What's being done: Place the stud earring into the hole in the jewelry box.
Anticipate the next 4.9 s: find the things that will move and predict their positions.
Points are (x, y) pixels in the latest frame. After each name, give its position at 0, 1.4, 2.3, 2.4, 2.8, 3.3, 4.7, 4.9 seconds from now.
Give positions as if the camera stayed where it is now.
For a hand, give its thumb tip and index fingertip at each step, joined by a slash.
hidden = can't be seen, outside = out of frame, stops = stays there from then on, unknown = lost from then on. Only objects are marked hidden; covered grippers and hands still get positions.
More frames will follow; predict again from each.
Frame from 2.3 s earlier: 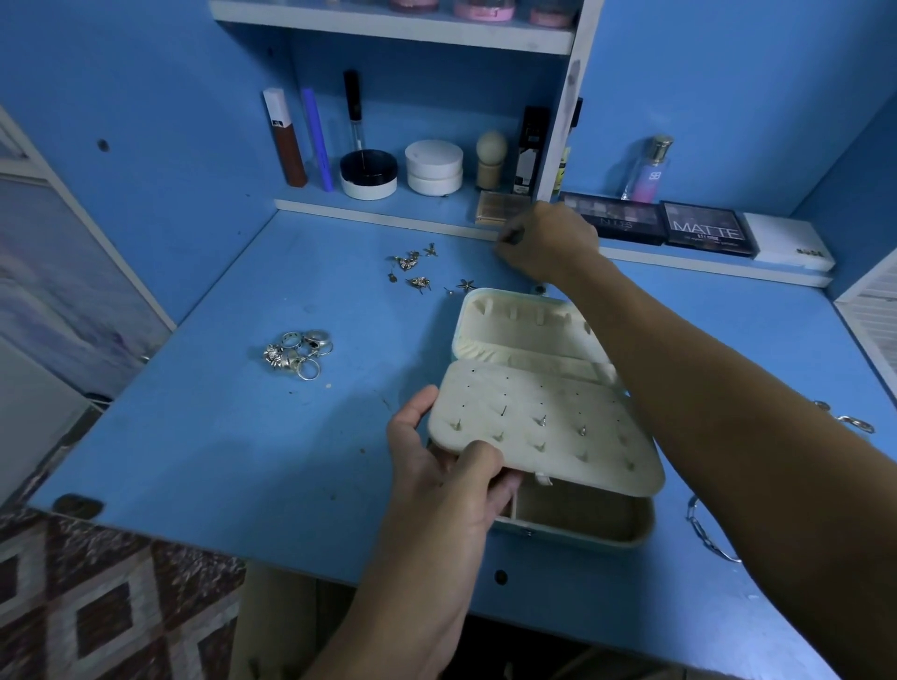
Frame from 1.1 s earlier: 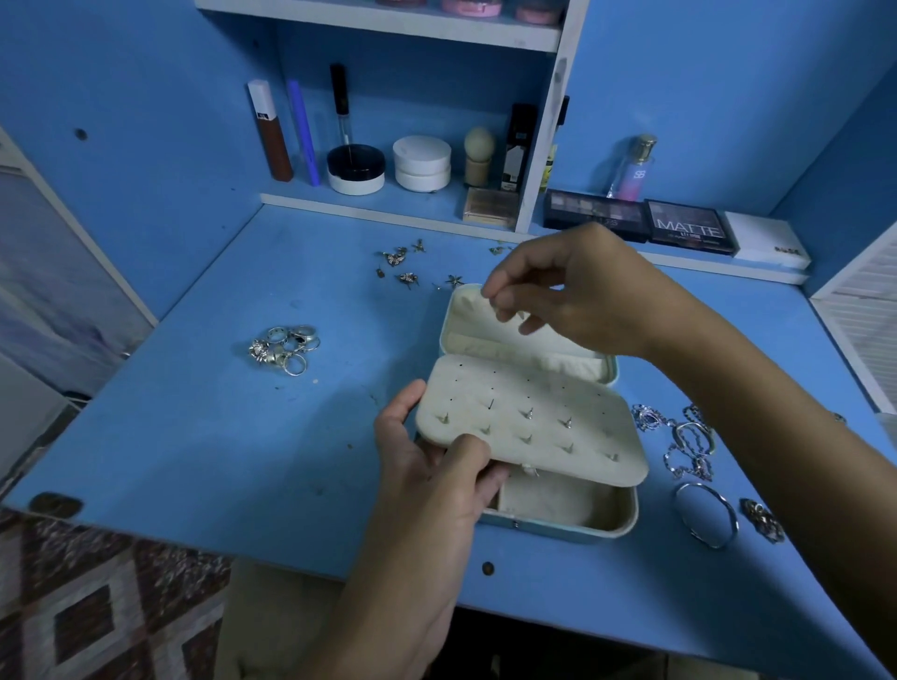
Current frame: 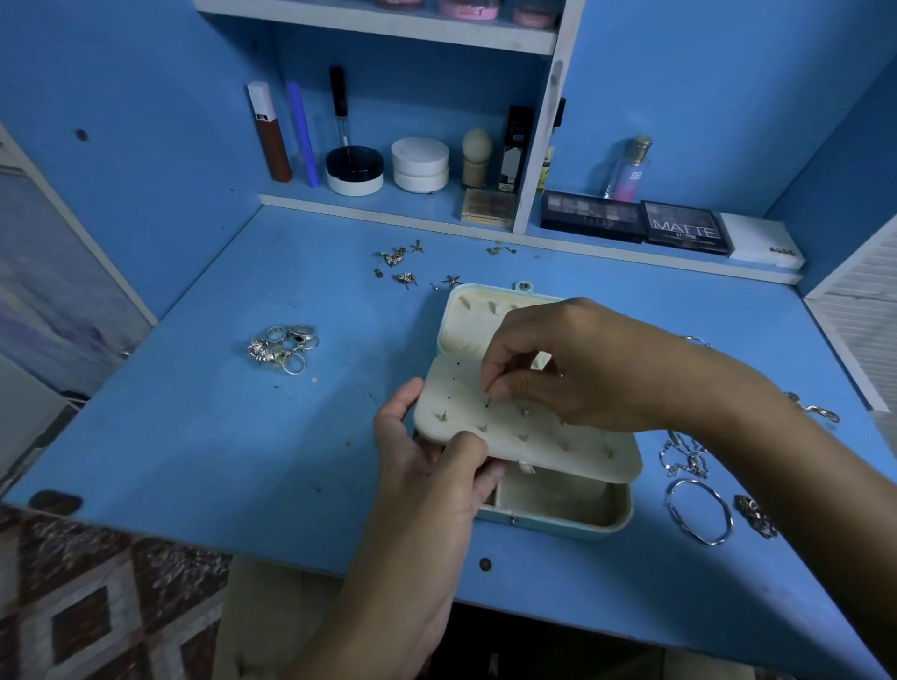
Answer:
cream perforated earring flap of jewelry box: (527, 418) (526, 426) (531, 345) (533, 336) (539, 314) (527, 329) stops
left hand: (473, 432)/(445, 368) (471, 439)/(441, 372) (497, 348)/(458, 305) (487, 338)/(455, 297) (474, 287)/(465, 269) (461, 276)/(471, 266) (392, 241)/(368, 263) (393, 243)/(370, 260)
right hand: (491, 390)/(485, 396) (488, 397)/(482, 408) (594, 323)/(576, 336) (590, 308)/(576, 314) (585, 262)/(575, 264) (560, 282)/(554, 289) (555, 290)/(550, 295) (554, 291)/(552, 294)

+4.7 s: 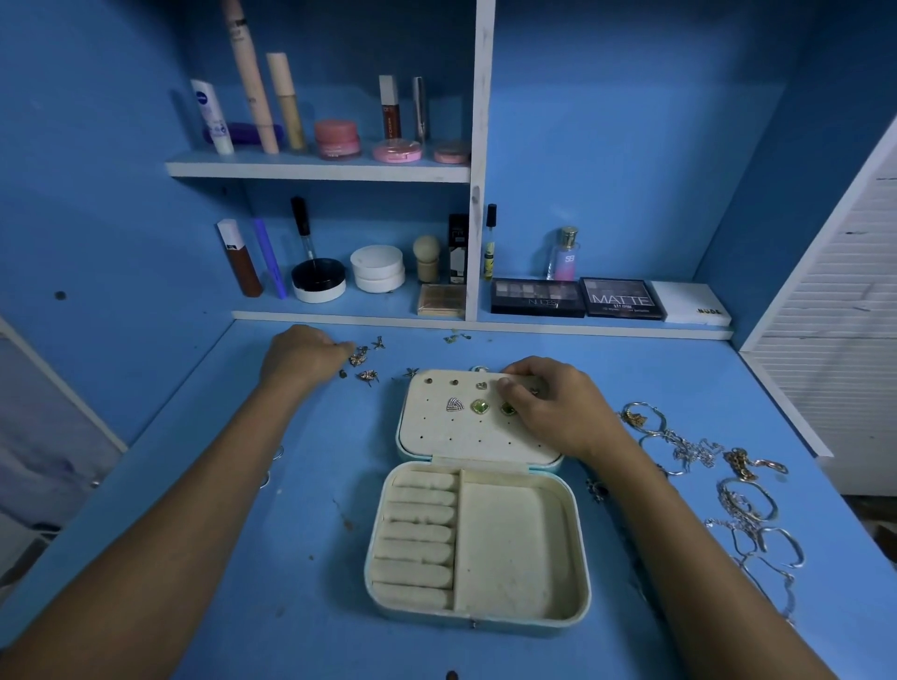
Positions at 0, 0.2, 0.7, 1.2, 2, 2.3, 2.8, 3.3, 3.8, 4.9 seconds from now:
cream perforated earring flap of jewelry box: (479, 416) (479, 417) (479, 416) (479, 416) (479, 414) (479, 414) (479, 414) (480, 409) (481, 403) (471, 452)
triangular silver stud earring: hidden hidden (354, 327) (402, 368) (423, 400) (424, 403) (427, 402) (425, 396) (420, 392) hidden
left hand: (353, 342)/(332, 364) (354, 344)/(334, 361) (345, 310)/(347, 318) (391, 356)/(394, 349) (418, 396)/(415, 393) (421, 395)/(417, 393) (423, 392)/(423, 388) (407, 380)/(410, 376) (407, 407)/(419, 379) (421, 487)/(374, 426)
right hand: (502, 375)/(501, 378) (501, 375)/(502, 377) (502, 376)/(501, 378) (502, 376)/(501, 377) (503, 373)/(504, 374) (503, 374)/(504, 374) (504, 374)/(503, 373) (506, 366)/(506, 361) (511, 359)/(508, 355) (546, 447)/(517, 443)

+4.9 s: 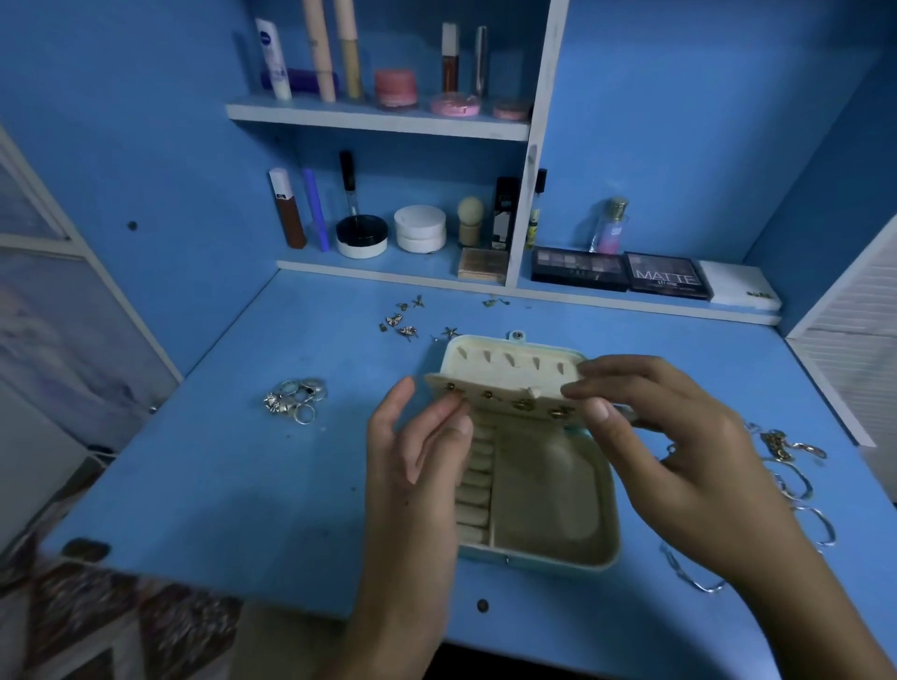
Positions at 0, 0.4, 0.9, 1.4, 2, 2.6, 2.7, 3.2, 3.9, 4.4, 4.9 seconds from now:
cream perforated earring flap of jewelry box: (521, 400) (519, 447) (518, 454) stops
tiny earring back: hidden hidden hidden hidden hidden hidden hidden (492, 297) (447, 342) (452, 404) (443, 432)
left hand: (474, 426)/(426, 370) (469, 439)/(427, 408) (447, 465)/(438, 414) (448, 466)/(439, 416) (448, 467)/(437, 415) (449, 469)/(442, 418) (448, 468)/(439, 416) (448, 471)/(440, 416) (450, 469)/(437, 416) (452, 471)/(440, 416) (459, 469)/(448, 421)
right hand: (598, 399)/(565, 396) (619, 417)/(577, 408) (565, 348)/(560, 363) (519, 308)/(513, 314) (497, 300)/(491, 301) (493, 292)/(495, 295) (496, 293)/(499, 299) (510, 292)/(498, 295) (464, 338)/(449, 344) (460, 402)/(454, 409) (445, 426)/(440, 434)

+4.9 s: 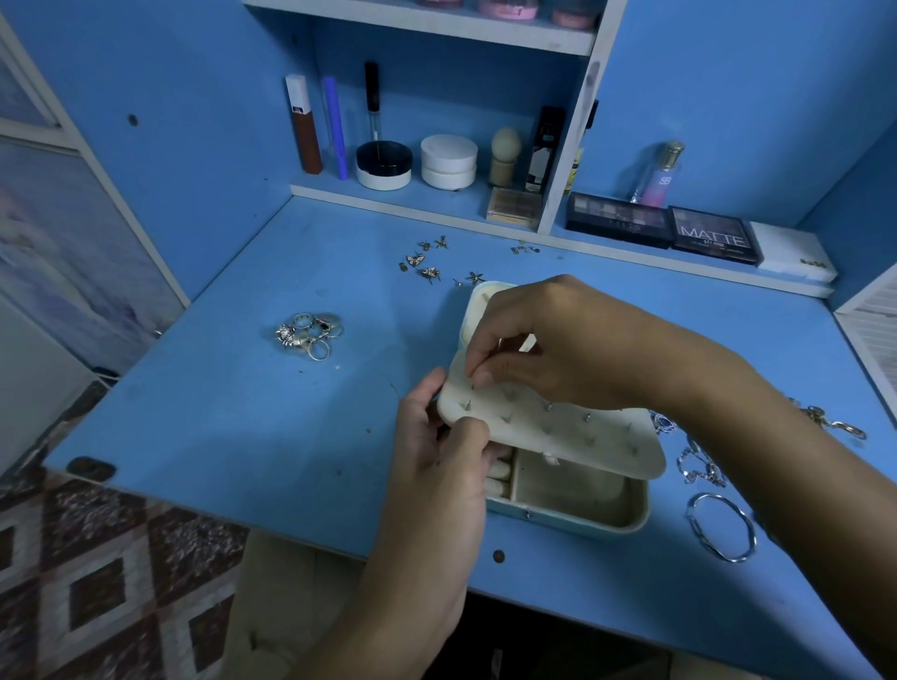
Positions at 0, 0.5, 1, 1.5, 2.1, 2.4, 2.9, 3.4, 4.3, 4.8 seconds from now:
cream perforated earring flap of jewelry box: (549, 414) (549, 413) (549, 416) (548, 418) (549, 419) (560, 398) (568, 329) (560, 312) (547, 331) (544, 331)
triangular silver stud earring: hidden hidden hidden hidden hidden hidden (496, 312) (510, 297) stops
left hand: (486, 419)/(476, 368) (486, 427)/(473, 364) (489, 420)/(476, 368) (488, 428)/(480, 365) (487, 415)/(463, 361) (491, 400)/(472, 361) (520, 301)/(481, 248) (481, 253)/(502, 241) (481, 278)/(488, 275) (423, 246)/(430, 242)
right hand: (473, 373)/(468, 381) (471, 375)/(465, 384) (465, 387)/(463, 393) (469, 379)/(473, 390) (467, 377)/(471, 388) (530, 343)/(530, 354) (621, 289)/(612, 300) (612, 260)/(602, 270) (582, 292)/(574, 298) (583, 293)/(575, 297)

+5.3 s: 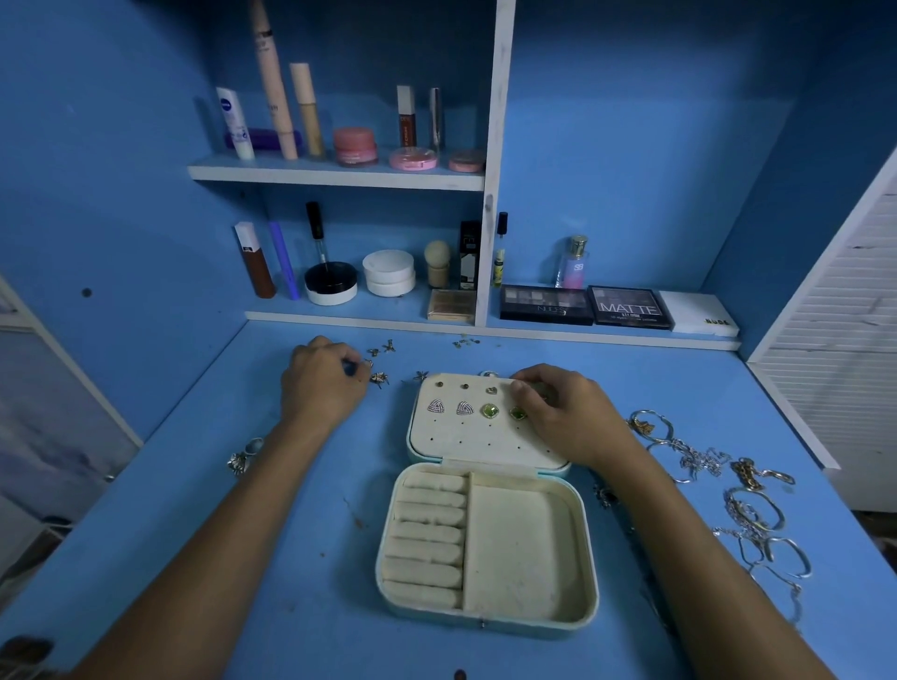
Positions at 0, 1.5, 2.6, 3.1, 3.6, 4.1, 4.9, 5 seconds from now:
ornate rose-gold stud earring: hidden (411, 368) (424, 409) (437, 429) stops
left hand: (363, 362)/(359, 364) (412, 375)/(407, 369) (420, 418)/(421, 402) (430, 428)/(433, 418) (425, 419)/(435, 410) (432, 422)/(428, 416) (435, 414)/(426, 409) (434, 414)/(425, 407)

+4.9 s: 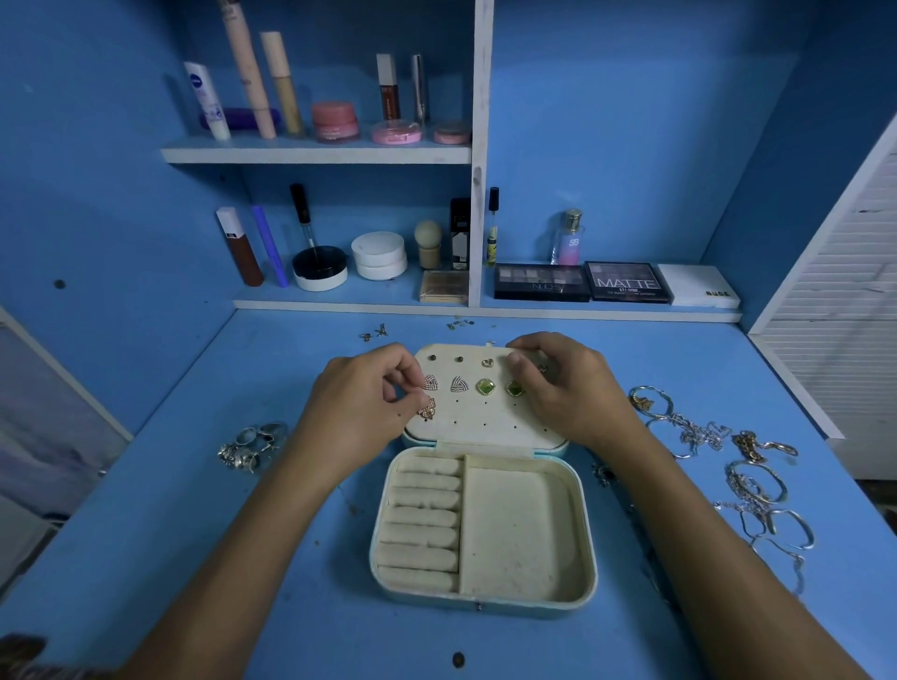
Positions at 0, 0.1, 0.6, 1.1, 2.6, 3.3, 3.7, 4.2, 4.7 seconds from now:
cream perforated earring flap of jewelry box: (485, 397) (485, 397) (486, 391) (484, 389) (481, 481) stops
tiny earring back: hidden hidden hidden hidden hidden hidden hidden (460, 323) (427, 345)
left hand: (428, 397)/(418, 392) (427, 397)/(417, 390) (406, 400)/(411, 392) (413, 420)/(402, 386) (405, 479)/(381, 431) (409, 495)/(399, 440) (420, 489)/(398, 440) (420, 496)/(400, 438) (419, 487)/(399, 441)
right hand: (512, 354)/(509, 349) (512, 354)/(509, 349) (516, 347)/(511, 338) (524, 346)/(515, 333) (523, 409)/(509, 428) (480, 325)/(477, 328) (468, 320)/(465, 324) (469, 322)/(466, 329) (436, 348)/(431, 346)

